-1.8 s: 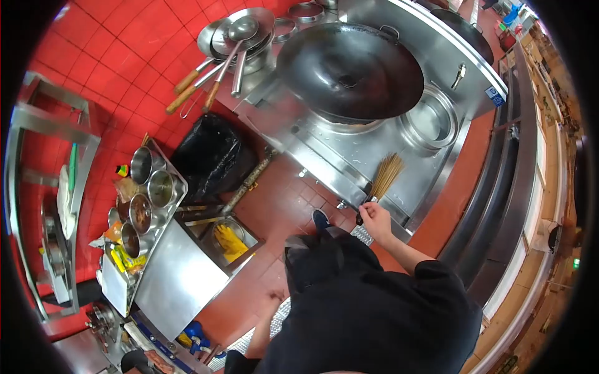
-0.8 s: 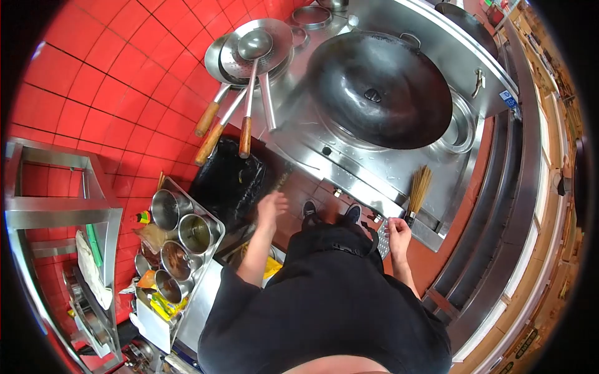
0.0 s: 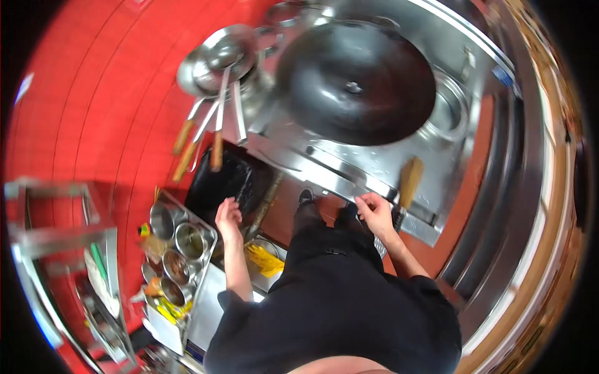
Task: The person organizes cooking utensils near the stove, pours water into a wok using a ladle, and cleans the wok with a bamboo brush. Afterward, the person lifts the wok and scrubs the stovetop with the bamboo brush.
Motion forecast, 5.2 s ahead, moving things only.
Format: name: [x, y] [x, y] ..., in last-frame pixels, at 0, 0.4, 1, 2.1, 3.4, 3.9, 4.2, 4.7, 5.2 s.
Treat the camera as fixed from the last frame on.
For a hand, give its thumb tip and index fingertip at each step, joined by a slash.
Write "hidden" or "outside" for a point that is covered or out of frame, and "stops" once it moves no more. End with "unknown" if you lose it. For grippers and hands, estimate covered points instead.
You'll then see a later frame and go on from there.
left hand: [223, 200]/[231, 199] [208, 176]/[217, 166] [213, 150]/[226, 150] [270, 195]/[274, 200] [435, 204]/[424, 206] [479, 185]/[472, 188] [503, 154]/[499, 158] [493, 93]/[489, 98] [486, 58]/[486, 63]
right hand: [358, 201]/[358, 203] [252, 154]/[263, 142] [235, 131]/[246, 131] [307, 210]/[309, 218] [495, 199]/[491, 204] [519, 154]/[516, 158] [526, 121]/[525, 125] [510, 58]/[510, 62] [498, 37]/[499, 40]

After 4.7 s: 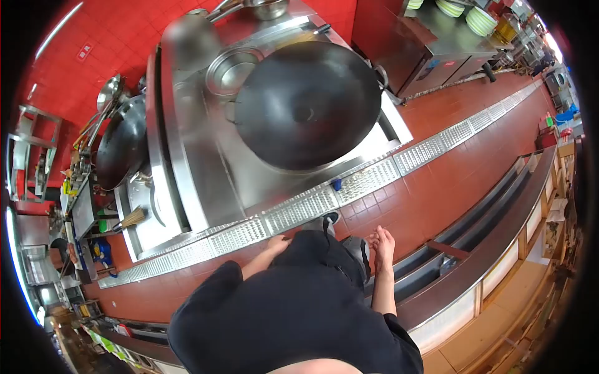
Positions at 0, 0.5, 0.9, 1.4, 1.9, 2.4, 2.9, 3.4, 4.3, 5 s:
steel ladle with wooden handle: [98, 120] [98, 120] [98, 120] [98, 120] [98, 120] [98, 120] [98, 120] [98, 120] [98, 120] [86, 128]
left hand: [292, 239]/[289, 238] [358, 195]/[355, 201] [397, 203]/[392, 207] [329, 274]/[325, 277] [243, 308]/[251, 309] [171, 317]/[177, 318] [132, 296]/[135, 299] [115, 255]/[116, 258] [84, 148]/[90, 149] [79, 137]/[82, 143]
right hand: [379, 227]/[373, 231] [439, 183]/[436, 187] [448, 165]/[447, 169] [353, 218]/[355, 224] [202, 270]/[209, 276] [124, 250]/[130, 249] [114, 226]/[122, 229] [120, 213]/[123, 213] [77, 164]/[81, 163] [76, 150]/[77, 152]

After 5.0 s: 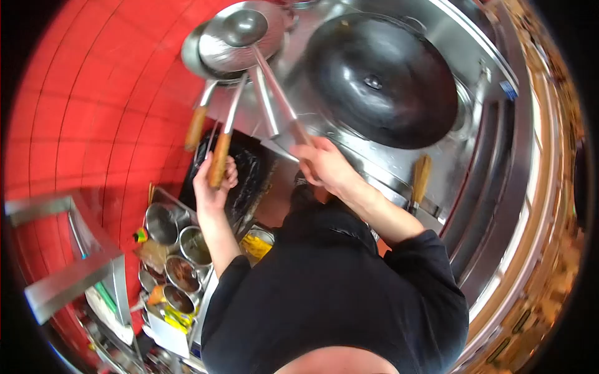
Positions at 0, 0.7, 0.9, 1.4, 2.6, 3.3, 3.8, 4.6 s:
steel ladle with wooden handle: [272, 82] [482, 156] [468, 149] [452, 146] stops
perforated steel skimmer: [242, 41] [242, 41] [242, 41] [242, 41] [256, 23] [410, 89] [393, 87] [390, 93]
steel spatula with wooden handle: [234, 103] [233, 103] [233, 103] [233, 103] [240, 102] [363, 100] [376, 107] [374, 119]
wide steel scoop pan with wooden handle: [197, 54] [197, 54] [197, 54] [197, 54] [197, 54] [197, 54] [197, 54] [238, 46]
left hand: [205, 154]/[231, 159] [242, 167]/[263, 172] [250, 164]/[266, 166] [206, 175]/[240, 169] [248, 151]/[246, 144] [361, 149]/[358, 144] [378, 138]/[365, 145] [202, 116]/[180, 116]
right hand: [294, 149]/[297, 153] [481, 191]/[473, 193] [471, 173]/[463, 176] [446, 164]/[443, 169] [296, 129]/[297, 129] [414, 173]/[415, 176] [408, 155]/[402, 161] [425, 159]/[406, 164]

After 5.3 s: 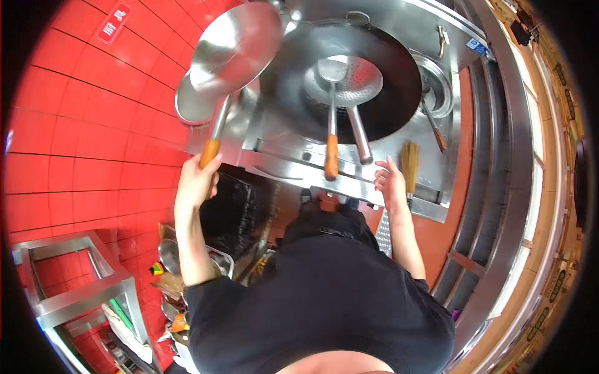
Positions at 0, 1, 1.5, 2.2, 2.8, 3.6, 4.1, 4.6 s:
wide steel scoop pan with wooden handle: [236, 50] [341, 72] [328, 68] stops
fine mesh strainer with wire handle: [198, 101] [198, 101] [198, 101] [203, 92] [265, 32] [335, 63] [330, 66] [330, 66]
left hand: [222, 156]/[218, 167] [315, 118]/[299, 120] [302, 116]/[294, 120] [201, 174]/[193, 175] [228, 146]/[225, 139] [309, 118]/[284, 109] [258, 155]/[248, 158] [241, 121]/[226, 99]
right hand: [389, 158]/[376, 165] [392, 184]/[382, 187] [357, 182]/[350, 187] [224, 175]/[230, 167] [225, 145]/[230, 135] [394, 204]/[390, 198] [404, 202]/[399, 201] [332, 197]/[331, 200]

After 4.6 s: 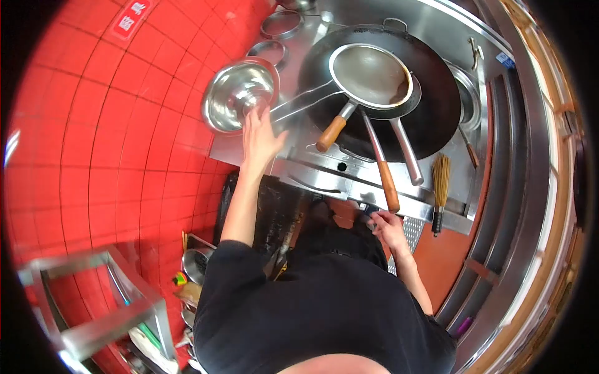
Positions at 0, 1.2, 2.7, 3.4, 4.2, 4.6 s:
steel spatula with wooden handle: [374, 142] [374, 142] [374, 142] [373, 141] [373, 129] [373, 129]
wide steel scoop pan with wooden handle: [367, 84] [367, 84] [370, 79] [369, 81] [249, 69] [230, 96]
fine mesh strainer with wire handle: [370, 76] [243, 65] [236, 131] stops
left hand: [283, 132]/[267, 108] [235, 187]/[226, 187] [337, 135]/[325, 151] [337, 130]/[333, 139] [222, 184]/[229, 176] [209, 186]/[215, 182]
right hand: [374, 214]/[372, 216] [231, 156]/[232, 156] [379, 197]/[376, 187] [398, 192]/[386, 186] [383, 184]/[377, 184] [383, 177]/[374, 178]

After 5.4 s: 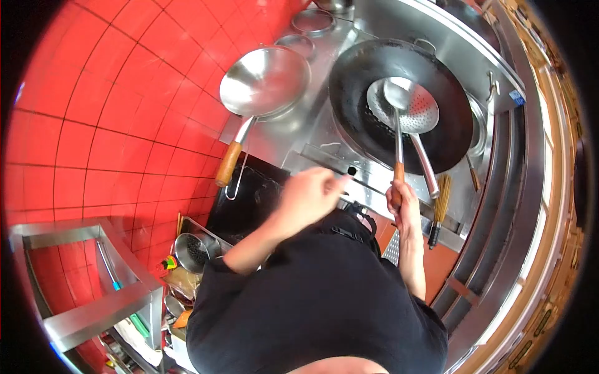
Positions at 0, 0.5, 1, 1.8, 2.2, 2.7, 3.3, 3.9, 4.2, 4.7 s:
perforated steel skimmer: [404, 107] [404, 107] [404, 107] [404, 107] [402, 107] [398, 108] [363, 48] [254, 67] [258, 72] [256, 73]
steel spatula with wooden handle: [399, 142] [342, 108] [249, 112] [225, 124] [231, 122] [226, 126] [226, 126] [226, 126] [218, 134] [217, 136]
left hand: [345, 178]/[327, 185] [344, 174]/[336, 170] [228, 154]/[235, 155] [200, 157]/[206, 161] [200, 157]/[207, 162] [191, 149]/[190, 156] [323, 178]/[317, 163] [189, 179]/[173, 182] [188, 181]/[186, 178] [198, 191]/[184, 185]
right hand: [398, 181]/[392, 185] [321, 191]/[321, 174] [218, 180]/[224, 179] [456, 171]/[458, 173] [433, 172]/[427, 183] [412, 171]/[408, 176] [361, 173]/[362, 166] [268, 164]/[270, 161] [252, 162]/[258, 161] [233, 153]/[243, 170]

